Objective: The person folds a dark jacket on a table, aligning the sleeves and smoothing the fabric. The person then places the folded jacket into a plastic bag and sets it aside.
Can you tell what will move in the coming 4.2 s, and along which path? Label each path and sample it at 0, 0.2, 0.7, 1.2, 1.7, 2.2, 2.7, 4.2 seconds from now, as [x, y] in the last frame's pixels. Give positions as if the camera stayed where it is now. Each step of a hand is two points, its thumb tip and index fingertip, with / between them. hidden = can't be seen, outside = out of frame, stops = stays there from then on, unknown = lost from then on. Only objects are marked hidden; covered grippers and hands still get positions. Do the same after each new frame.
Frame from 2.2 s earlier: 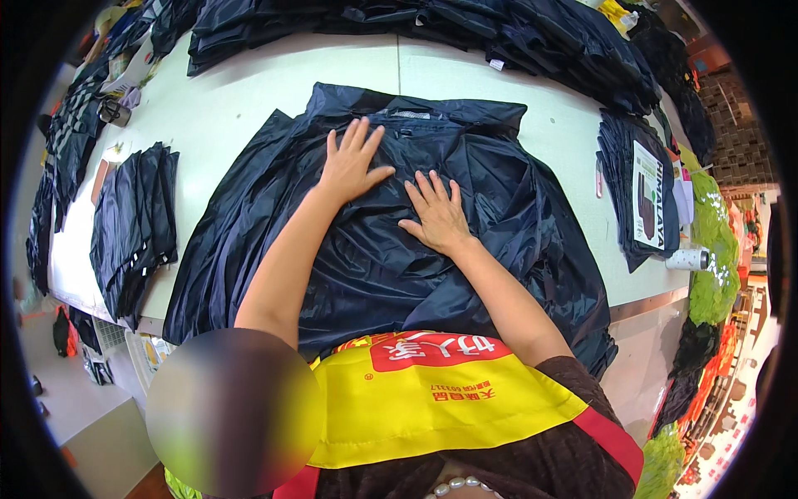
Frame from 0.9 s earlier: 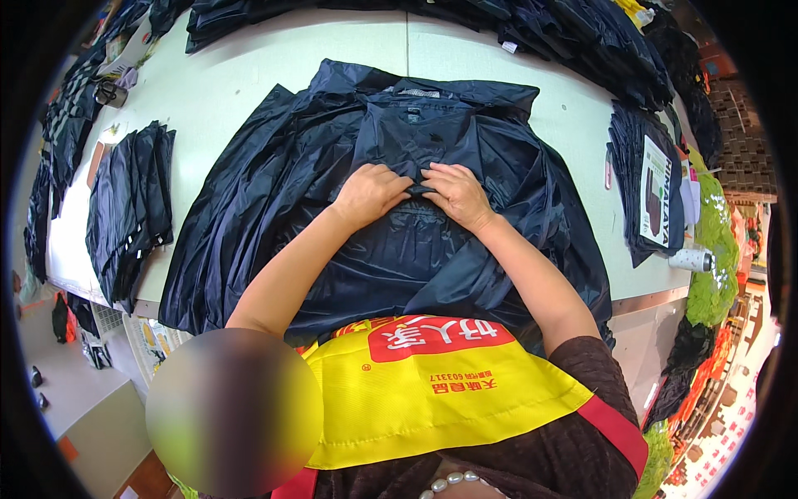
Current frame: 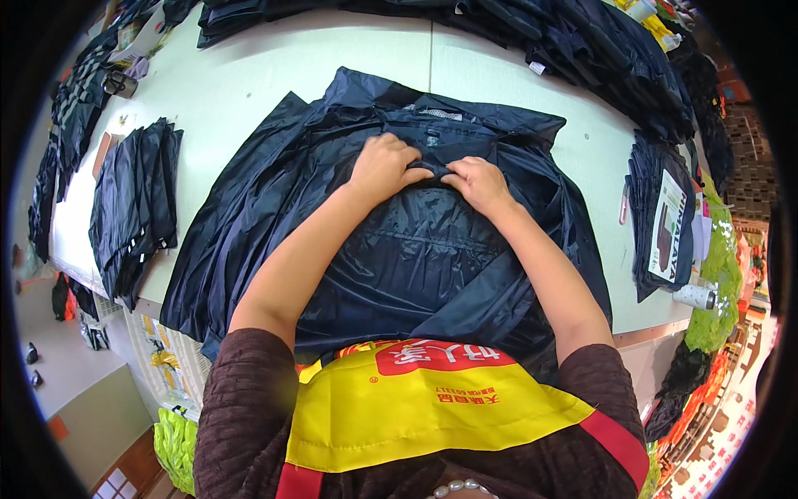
dark navy jacket: [411, 231] [411, 226] [410, 223] [409, 220] [415, 216] [436, 220] [413, 218] [396, 211]
pink thread snips: [623, 206] [623, 206] [623, 206] [623, 206] [623, 206] [626, 209] [607, 150] [428, 113]
left hand: [427, 177]/[418, 158] [425, 175]/[426, 158] [430, 148]/[438, 127] [431, 138]/[438, 122] [429, 153]/[438, 129] [425, 139]/[433, 124] [429, 146]/[436, 128] [432, 152]/[438, 132]
right hand: [445, 180]/[450, 172] [443, 169]/[448, 158] [447, 134]/[455, 138] [431, 99]/[429, 96] [438, 89]/[442, 83] [623, 211]/[633, 216] [604, 140]/[587, 138] [430, 119]/[443, 117]

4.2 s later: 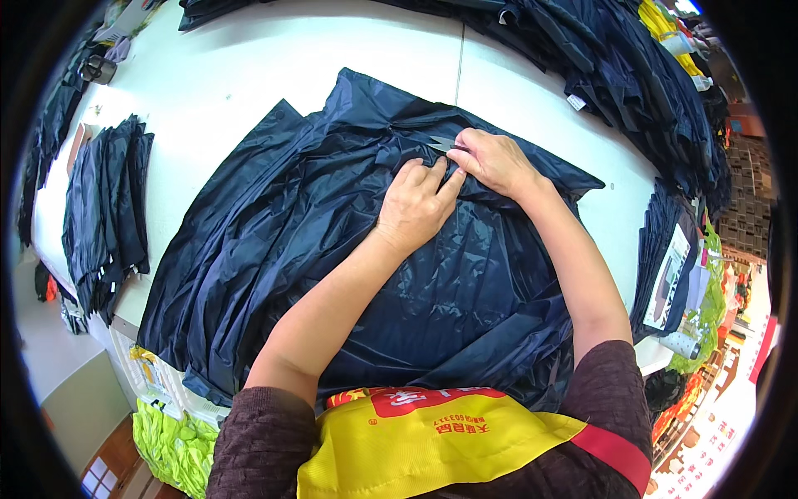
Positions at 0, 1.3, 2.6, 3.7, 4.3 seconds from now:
dark navy jacket: [399, 256] [413, 262] [407, 240] [432, 259] [438, 264]
pink thread snips: [451, 146] [608, 222] [615, 257] stops
left hand: [450, 193]/[460, 172] [455, 182]/[463, 161] [409, 99]/[407, 89] [471, 129]/[468, 112] [526, 167]/[517, 149]
right hand: [452, 152]/[466, 149] [609, 222]/[612, 220] [422, 139]/[448, 137] [515, 148]/[510, 154] [539, 150]/[538, 144]

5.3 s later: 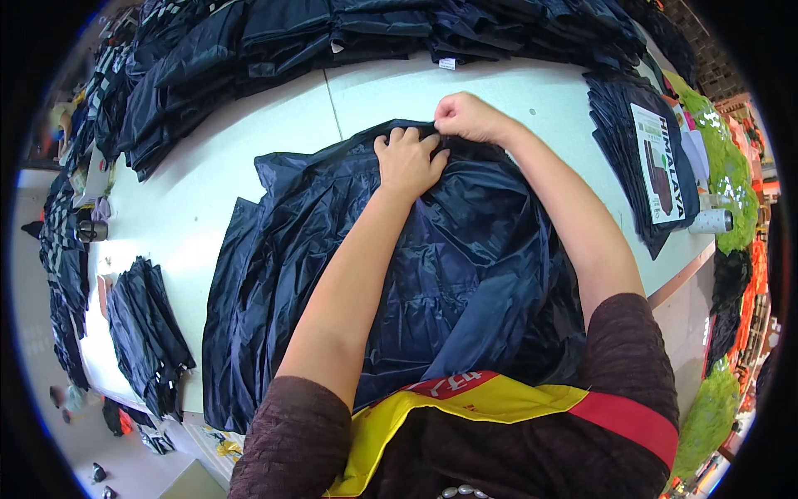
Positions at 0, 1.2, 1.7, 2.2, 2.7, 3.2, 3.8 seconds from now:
dark navy jacket: [409, 264] [380, 255] [385, 272] [374, 278] [404, 284] [428, 340] [384, 303]
pink thread snips: [569, 177] [569, 177] [569, 177] [590, 190] [613, 231] [598, 309] hidden
left hand: [445, 154]/[432, 140] [452, 134]/[442, 135] [269, 186]/[240, 186] [273, 234]/[270, 225] [286, 304]/[254, 278] [305, 371]/[287, 352] [82, 253]/[47, 257]
right hand: [440, 126]/[441, 128] [477, 135]/[476, 131] [510, 127]/[509, 115] [597, 194]/[600, 187] [597, 225]/[599, 221] [577, 298]/[579, 275] unknown

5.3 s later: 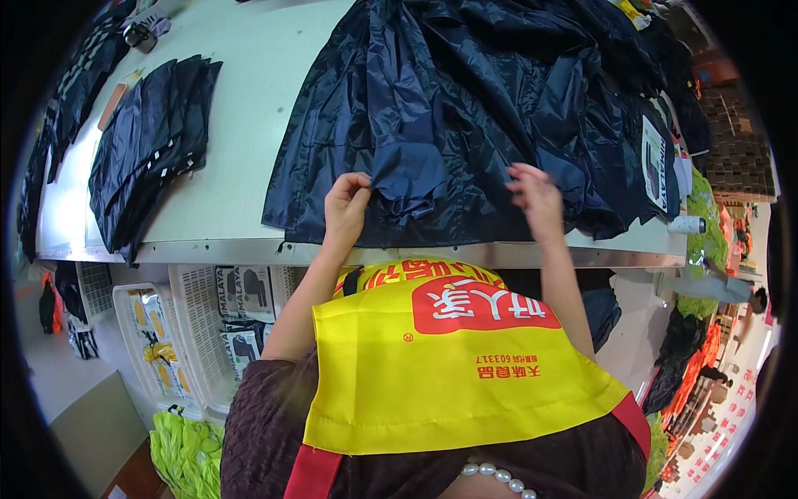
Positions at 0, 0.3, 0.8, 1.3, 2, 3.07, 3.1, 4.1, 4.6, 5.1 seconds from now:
dark navy jacket: [461, 112] [461, 121] [459, 119] [453, 115] [449, 121] [444, 125] [443, 125] [444, 124] [440, 116] [425, 127]
pink thread snips: [524, 177] [426, 166] [448, 145] [466, 153] [477, 157] [510, 226] [513, 200] [494, 138] [503, 168] [494, 160]
left hand: [367, 188]/[367, 180] [367, 181]/[378, 174] [365, 177]/[374, 167] [408, 184]/[414, 178] [413, 188]/[425, 173] [402, 173]/[418, 167] [403, 172]/[419, 166] [432, 205]/[447, 187] [422, 191]/[408, 179] [469, 172]/[453, 157]
right hand: [531, 175]/[519, 166] [406, 169]/[391, 166] [426, 156]/[425, 149] [444, 163]/[435, 161] [450, 154]/[452, 149] [478, 237]/[470, 221] [484, 214]/[478, 199] [472, 165]/[472, 141] [465, 188]/[491, 180] [479, 148]/[493, 153]

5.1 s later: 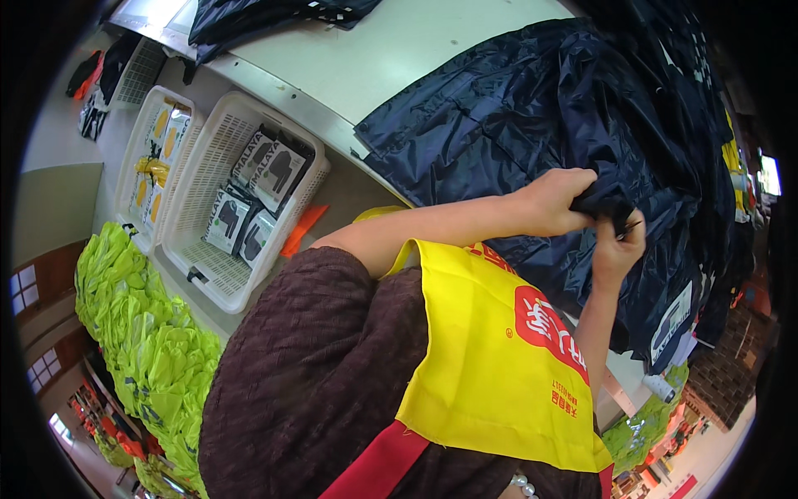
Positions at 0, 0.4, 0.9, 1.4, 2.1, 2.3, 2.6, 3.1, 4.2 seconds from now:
dark navy jacket: [555, 156] [562, 162] [564, 167] [550, 166] [550, 166] [550, 166] [550, 166] [550, 166] [594, 215]
pink thread snips: [626, 230] [572, 208] [589, 214] [538, 238] [388, 202] [381, 199] [375, 191] [433, 235] [625, 338]
left hand: [587, 221]/[587, 200] [522, 151]/[513, 144] [488, 208]/[497, 197] [379, 172]/[370, 179] [364, 186]/[371, 189] [366, 190]/[371, 192] [366, 188]/[373, 193] [323, 182]/[311, 177] [519, 269]/[539, 250]
right hand: [601, 210]/[609, 221] [568, 198]/[575, 201] [582, 208]/[586, 208] [526, 243]/[521, 230] [383, 206]/[392, 224] [379, 198]/[387, 216] [374, 189]/[382, 209] [436, 245]/[428, 250] [624, 331]/[621, 328]

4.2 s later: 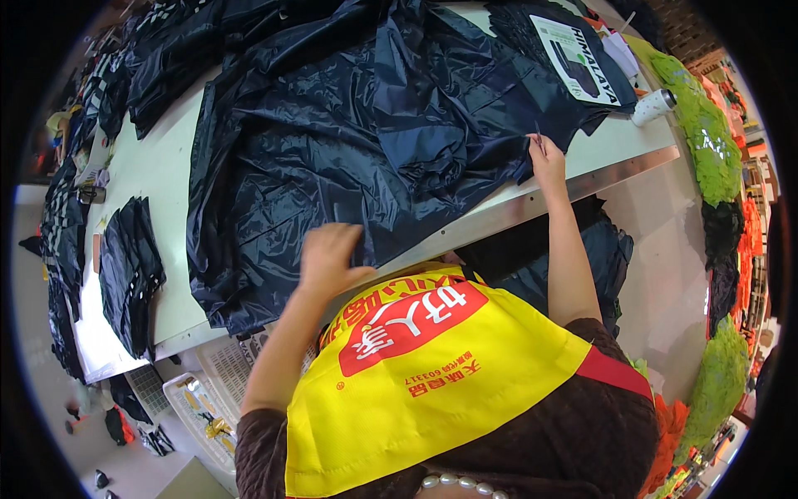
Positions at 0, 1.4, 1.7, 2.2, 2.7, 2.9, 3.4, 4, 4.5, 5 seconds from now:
dark navy jacket: [362, 143] [330, 158] [346, 157] [337, 155] [337, 158] [338, 157] [336, 160] [338, 156] [266, 175] [280, 170]
pink thread snips: [541, 142] [431, 180] [469, 143] [418, 145] [411, 166] [411, 156] [435, 150] [431, 137] [421, 156] [427, 112]
left hand: [358, 259]/[347, 233] [380, 197]/[385, 182] [402, 216]/[370, 168] [374, 196]/[373, 182] [367, 187]/[380, 177] [369, 181]/[384, 177] [372, 179]/[385, 183] [374, 180]/[389, 182] [388, 213]/[376, 186] [367, 151]/[355, 142]
right hand: [530, 141]/[528, 141] [418, 185]/[405, 181] [432, 159]/[425, 142] [401, 161]/[403, 170] [395, 180]/[391, 154] [389, 175]/[383, 153] [437, 164]/[436, 150] [425, 169]/[424, 145] [406, 173]/[432, 157] [406, 130]/[413, 120]

